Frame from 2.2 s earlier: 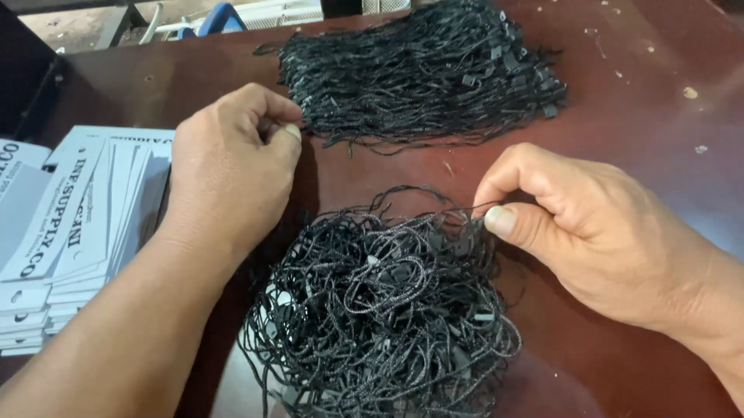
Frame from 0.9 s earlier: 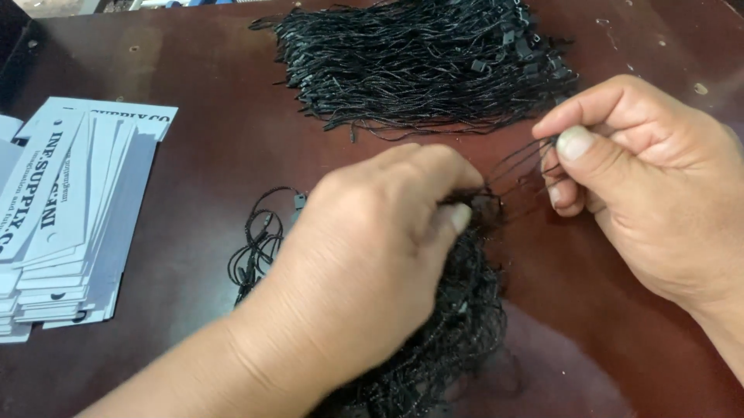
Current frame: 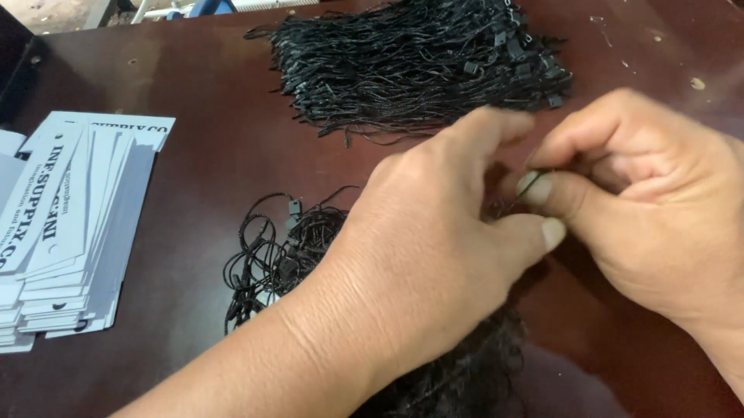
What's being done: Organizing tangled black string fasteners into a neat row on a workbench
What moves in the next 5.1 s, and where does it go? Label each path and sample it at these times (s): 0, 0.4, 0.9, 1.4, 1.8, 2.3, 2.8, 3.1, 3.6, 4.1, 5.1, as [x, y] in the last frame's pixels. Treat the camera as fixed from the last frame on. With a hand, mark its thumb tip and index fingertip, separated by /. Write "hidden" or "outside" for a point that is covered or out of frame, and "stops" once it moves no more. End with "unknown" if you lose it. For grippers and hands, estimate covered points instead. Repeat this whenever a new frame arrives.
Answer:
black string fastener: [515, 200] [526, 183] [577, 143] [517, 147] [444, 157] [459, 167] [441, 120] [439, 124] [431, 133] hidden hidden
left hand: [546, 229]/[547, 139] [519, 220]/[504, 254] [499, 205]/[496, 250] [422, 190]/[416, 227] [341, 157]/[349, 179] [366, 129]/[366, 151] [309, 133]/[314, 148] [313, 135]/[308, 150] [286, 107]/[297, 110] [478, 217]/[432, 198] [385, 202]/[417, 208]
right hand: [514, 187]/[538, 166] [554, 131]/[577, 125] [691, 78]/[705, 61] [615, 94]/[638, 87] [564, 114]/[531, 115] [577, 112]/[539, 108] [567, 112]/[563, 111] [562, 108]/[567, 107] [550, 136]/[548, 125] [495, 203]/[501, 211] [540, 180]/[543, 144]

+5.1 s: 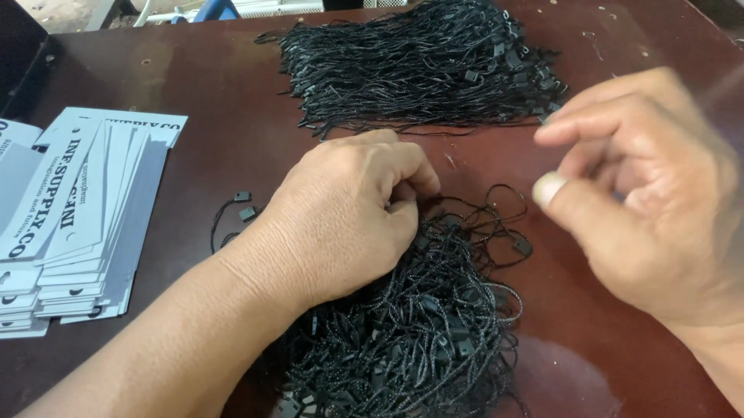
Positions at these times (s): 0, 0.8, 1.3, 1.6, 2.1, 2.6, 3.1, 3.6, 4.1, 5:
black string fastener: [494, 215] [486, 202] [513, 215] [529, 195] [556, 169] [473, 126] [437, 137] [432, 139] [421, 143] [421, 143]
left hand: [396, 196]/[425, 204] [398, 200]/[427, 201] [515, 175]/[482, 145] [553, 209]/[555, 167] [506, 220]/[501, 260] [342, 112]/[339, 152] [323, 147]/[323, 163] [323, 138]/[311, 155] [289, 89]/[288, 130] [309, 177]/[276, 212]
right hand: [542, 178]/[545, 145] [509, 190]/[530, 196] [536, 165]/[532, 173] [536, 175]/[549, 165] [630, 98]/[631, 91] [608, 115]/[615, 104] [558, 128]/[552, 137] [543, 113]/[555, 129] [462, 209]/[452, 203] [480, 188]/[474, 189]

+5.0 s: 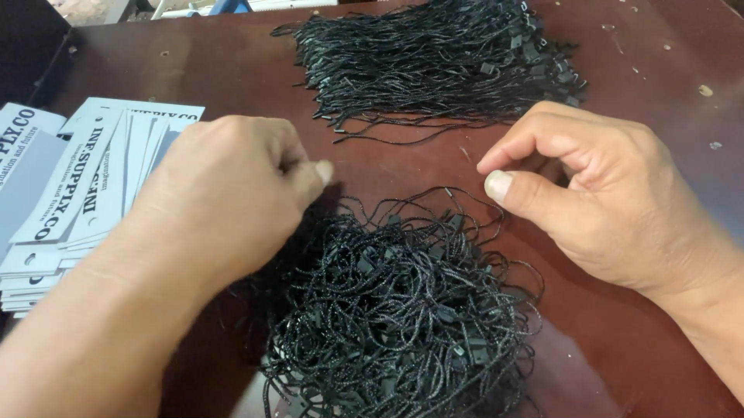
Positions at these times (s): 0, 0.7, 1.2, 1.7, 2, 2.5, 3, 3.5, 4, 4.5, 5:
black string fastener: hidden hidden hidden hidden hidden hidden [453, 198] [453, 204] [465, 172] [485, 157] [506, 149]
left hand: [324, 168]/[291, 202] [320, 177]/[296, 196] [351, 156]/[328, 173] [345, 184]/[348, 202] [348, 187]/[325, 205] [356, 182]/[365, 174] [443, 199]/[444, 184] [447, 194]/[434, 178] [448, 192]/[441, 207] [429, 192]/[419, 214] [414, 202]/[404, 227]
right hand: [496, 181]/[489, 182] [494, 182]/[492, 181] [495, 184]/[489, 183] [475, 201]/[465, 188] [475, 204]/[464, 185] [477, 197]/[465, 180] [457, 185]/[457, 187] [445, 202]/[458, 202] [515, 144]/[523, 136] [571, 108]/[572, 102] [620, 91]/[624, 84]

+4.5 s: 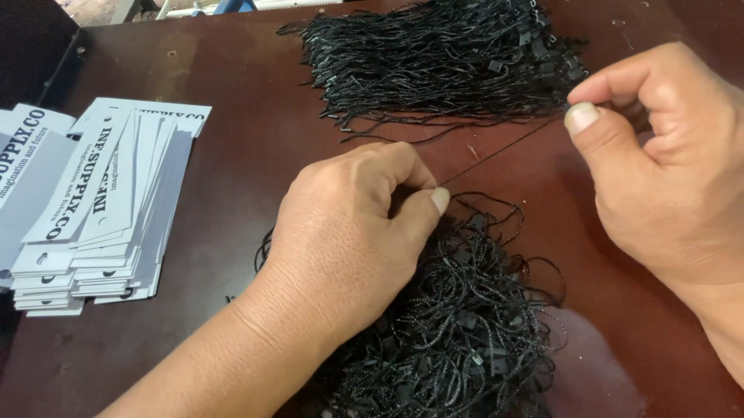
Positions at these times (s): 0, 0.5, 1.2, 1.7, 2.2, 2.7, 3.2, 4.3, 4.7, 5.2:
black string fastener: [494, 154] [515, 146] [496, 134] [469, 141] [458, 140] [472, 129] [472, 129] hidden hidden hidden
left hand: [437, 190]/[426, 212] [421, 200]/[411, 225] [375, 175]/[379, 202] [340, 163]/[344, 172] [343, 148]/[336, 164] [399, 97]/[349, 169] [487, 217]/[413, 214] [462, 193]/[421, 149] [460, 201]/[418, 151] [452, 181]/[425, 186]
right hand: [581, 104]/[582, 98] [631, 86]/[635, 79] [627, 94]/[636, 85] [593, 108]/[594, 105] [578, 125]/[577, 135] [617, 108]/[594, 97] [548, 152]/[512, 141] [543, 141]/[536, 136] [541, 139]/[533, 119] [512, 189]/[513, 181]

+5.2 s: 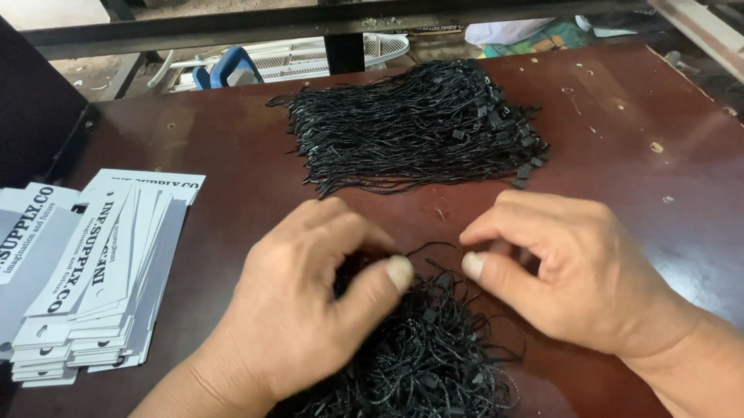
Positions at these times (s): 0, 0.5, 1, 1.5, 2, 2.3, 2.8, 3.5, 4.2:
left hand: [405, 264]/[389, 260] [308, 224]/[288, 259] [304, 271]/[293, 291] [312, 284]/[314, 288] [356, 239]/[344, 244] [431, 222]/[431, 230] [424, 213]/[431, 208] [419, 228]/[434, 213] [422, 224]/[430, 216]
right hand: [466, 259]/[468, 251] [469, 248]/[467, 247] [465, 243]/[465, 251] [472, 241]/[469, 247] [473, 234]/[469, 235] [459, 216]/[445, 207] [444, 226]/[449, 216] [468, 209]/[443, 189] [474, 202]/[475, 215]

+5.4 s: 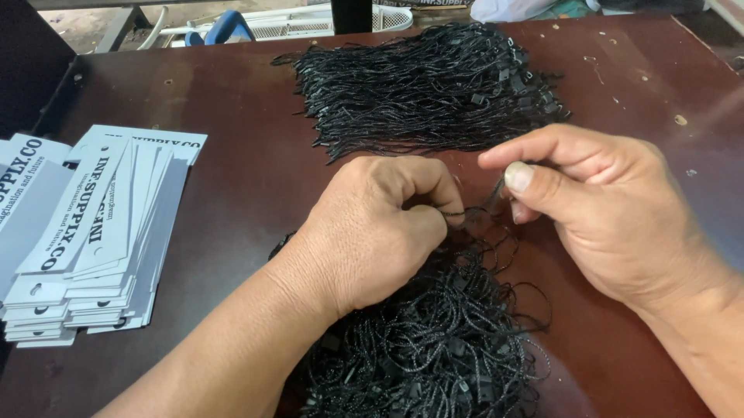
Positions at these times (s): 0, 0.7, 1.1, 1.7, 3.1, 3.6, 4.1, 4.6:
black string fastener: [479, 209] [480, 209] [477, 197] [482, 224] [477, 169] [488, 162] [466, 150] [454, 148]
left hand: [424, 225]/[450, 234] [459, 220]/[463, 226] [428, 238]/[454, 251] [485, 240]/[454, 225] [473, 191]/[455, 210] [459, 194]/[437, 214] [393, 140]/[372, 162] [350, 137]/[351, 165]
right hand: [505, 177]/[488, 159] [494, 193]/[484, 180] [498, 177]/[506, 166] [486, 201]/[474, 184] [522, 154]/[510, 154] [547, 143]/[549, 133] [551, 147]/[546, 147] [566, 148]/[556, 150]

